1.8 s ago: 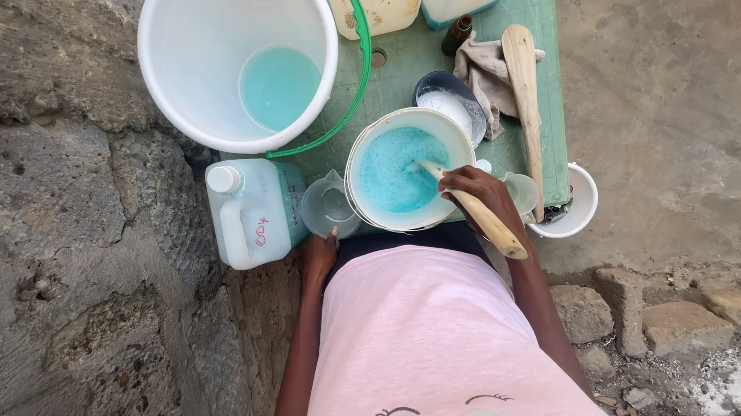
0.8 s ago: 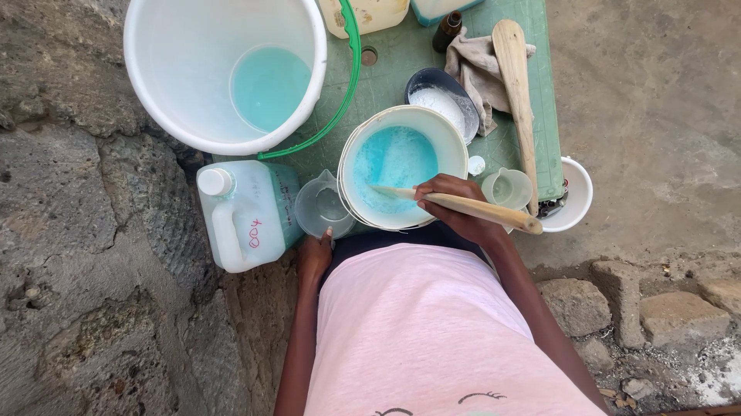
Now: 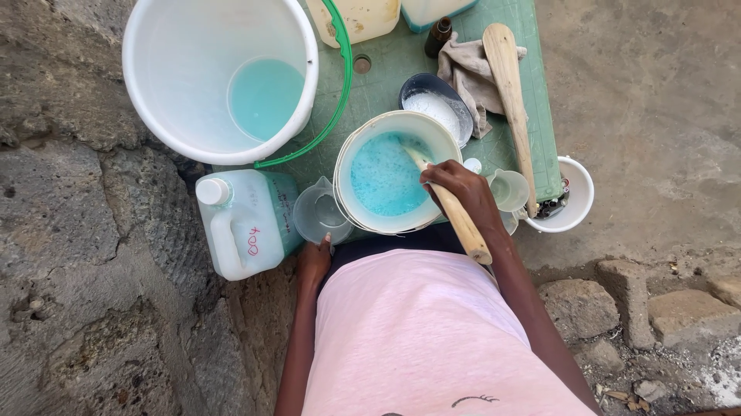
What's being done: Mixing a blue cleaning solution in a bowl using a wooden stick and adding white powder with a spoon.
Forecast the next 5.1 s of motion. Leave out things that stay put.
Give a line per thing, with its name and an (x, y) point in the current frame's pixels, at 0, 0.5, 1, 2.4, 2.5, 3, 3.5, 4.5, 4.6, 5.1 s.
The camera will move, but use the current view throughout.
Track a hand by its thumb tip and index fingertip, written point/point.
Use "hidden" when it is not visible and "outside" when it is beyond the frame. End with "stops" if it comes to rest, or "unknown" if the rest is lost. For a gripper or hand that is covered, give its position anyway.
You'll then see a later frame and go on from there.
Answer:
wooden stirring stick with blue-stained tip: (447, 200) (446, 212) (453, 210) (532, 193) (525, 199) (527, 194) (558, 189) (569, 162) (570, 154) (545, 138)
right hand: (427, 184)/(421, 179) (414, 209)/(406, 206) (428, 202)/(414, 193) (482, 186)/(486, 183) (478, 182)/(481, 181) (484, 182)/(484, 176) (508, 183)/(514, 171) (594, 164)/(593, 160) (591, 158)/(593, 155) (526, 125)/(533, 120)

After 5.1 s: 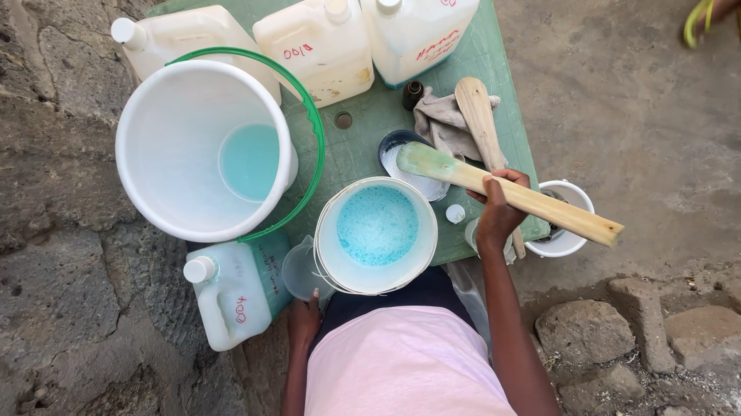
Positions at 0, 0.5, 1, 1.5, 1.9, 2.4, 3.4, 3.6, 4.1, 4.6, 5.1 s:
wooden stirring stick with blue-stained tip: (508, 193) (481, 175) (482, 184) (483, 187) (486, 181) (486, 178) (499, 173) (508, 174) (532, 186) (545, 190) (549, 189)
right hand: (489, 182)/(496, 176) (462, 164)/(467, 159) (466, 173)/(469, 169) (468, 178)/(471, 173) (473, 171)/(477, 169) (473, 168)/(475, 163) (493, 166)/(495, 164) (500, 166)/(503, 164) (529, 180)/(532, 177) (542, 185)/(546, 181) (558, 188)/(563, 183)

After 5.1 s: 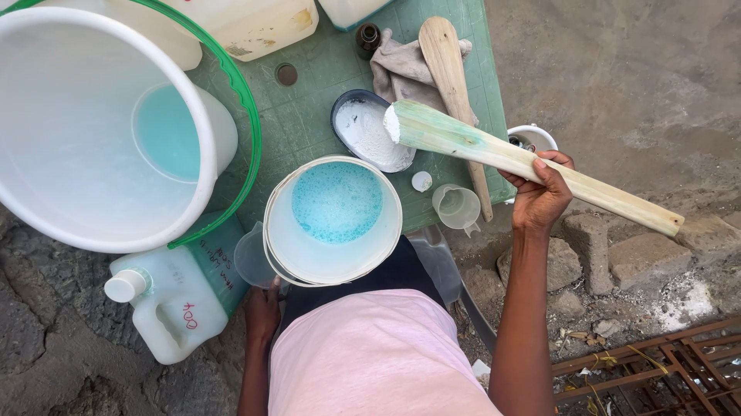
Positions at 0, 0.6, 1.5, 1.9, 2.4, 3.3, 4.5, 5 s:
wooden stirring stick with blue-stained tip: (528, 164) (538, 167) (563, 207) (533, 227) (507, 250) (488, 257) (383, 272) (373, 256)
left hand: (274, 278)/(269, 276) (274, 279)/(271, 285) (271, 282)/(272, 280) (271, 283)/(268, 283) (270, 285)/(269, 283) (273, 285)/(273, 290) stops
right hand: (538, 164)/(543, 157) (558, 172)/(564, 165) (583, 215)/(591, 204) (557, 236)/(563, 223) (524, 255)/(532, 243) (456, 247)/(472, 234) (354, 257)/(347, 255) (349, 248)/(341, 241)

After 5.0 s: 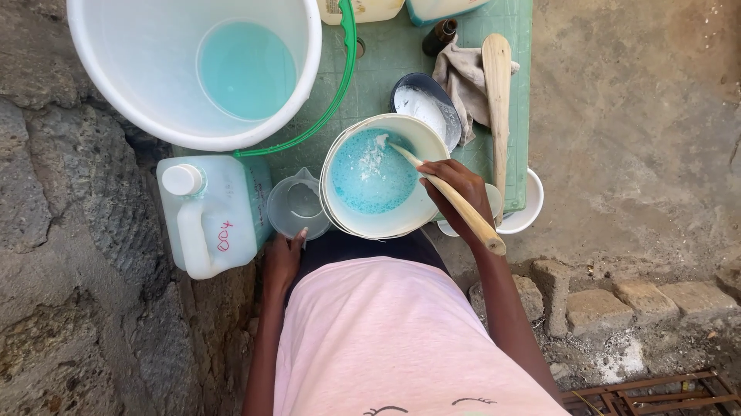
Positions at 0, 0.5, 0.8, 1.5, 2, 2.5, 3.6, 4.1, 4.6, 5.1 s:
wooden stirring stick with blue-stained tip: (447, 190) (440, 229) (418, 220) (449, 224) (420, 206) (421, 230) (431, 212) (412, 218) (411, 170) (416, 168)
right hand: (424, 180)/(419, 171) (413, 215)/(405, 210) (392, 212)/(381, 207) (425, 211)/(419, 205) (406, 200)/(396, 198) (408, 213)/(402, 218) (419, 197)/(415, 201) (389, 212)/(383, 216) (401, 168)/(399, 164) (404, 174)/(402, 176)

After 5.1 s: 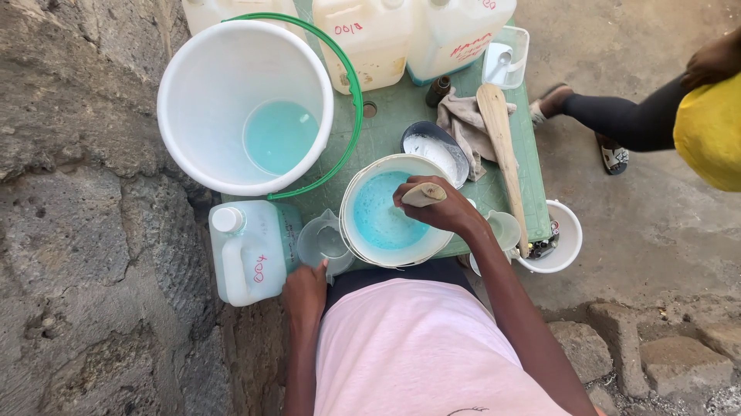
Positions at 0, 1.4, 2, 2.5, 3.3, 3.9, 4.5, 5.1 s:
wooden stirring stick with blue-stained tip: (415, 200) (405, 155) (421, 162) (414, 175) (431, 173) (428, 164) (425, 173) (429, 172)
small white mixing bucket: (399, 210) (388, 187) (386, 186) (383, 186) (382, 180) (381, 167) stops
large white bucket with green handle: (247, 107) (247, 107) (247, 107) (247, 107) (247, 107) (247, 107) (247, 107) (224, 99)
left hand: (323, 260)/(315, 282) (340, 174)/(337, 187) (325, 194)/(336, 202) (327, 198)/(335, 198) (331, 186)/(335, 197) (331, 176)/(336, 197) (341, 173)/(316, 179) (262, 160)/(274, 154)
right hand: (405, 207)/(403, 208) (385, 156)/(385, 158) (405, 170)/(401, 169) (391, 182)/(389, 183) (411, 168)/(406, 167) (409, 162)/(403, 161) (406, 168)/(396, 160) (411, 168)/(402, 159)

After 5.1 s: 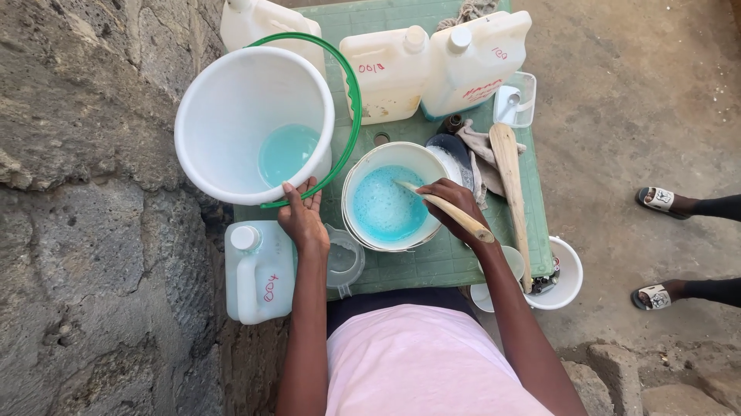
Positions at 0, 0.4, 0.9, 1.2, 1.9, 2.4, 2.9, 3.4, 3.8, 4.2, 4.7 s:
wooden stirring stick with blue-stained tip: (443, 206) (444, 204) (446, 206) (443, 204) (448, 202) (450, 206) (427, 204) (429, 176) (445, 191) (410, 210) (444, 188)
large white bucket with green handle: (256, 126) (272, 132) (258, 136) (249, 136) stops
left hand: (285, 184)/(294, 178) (293, 185)/(304, 192) (287, 189)/(278, 204) (290, 183)/(286, 200) (347, 202)/(342, 196) (342, 194)/(338, 188) (342, 196)/(336, 188) (348, 191)/(342, 195) (337, 200)/(343, 203) stops
right hand: (426, 201)/(418, 192) (427, 199)/(418, 191) (426, 201)/(418, 192) (424, 200)/(416, 191) (428, 197)/(419, 187) (430, 199)/(421, 190) (406, 199)/(395, 192) (408, 177)/(399, 169) (425, 200)/(421, 191) (390, 207)/(382, 202) (424, 182)/(421, 177)

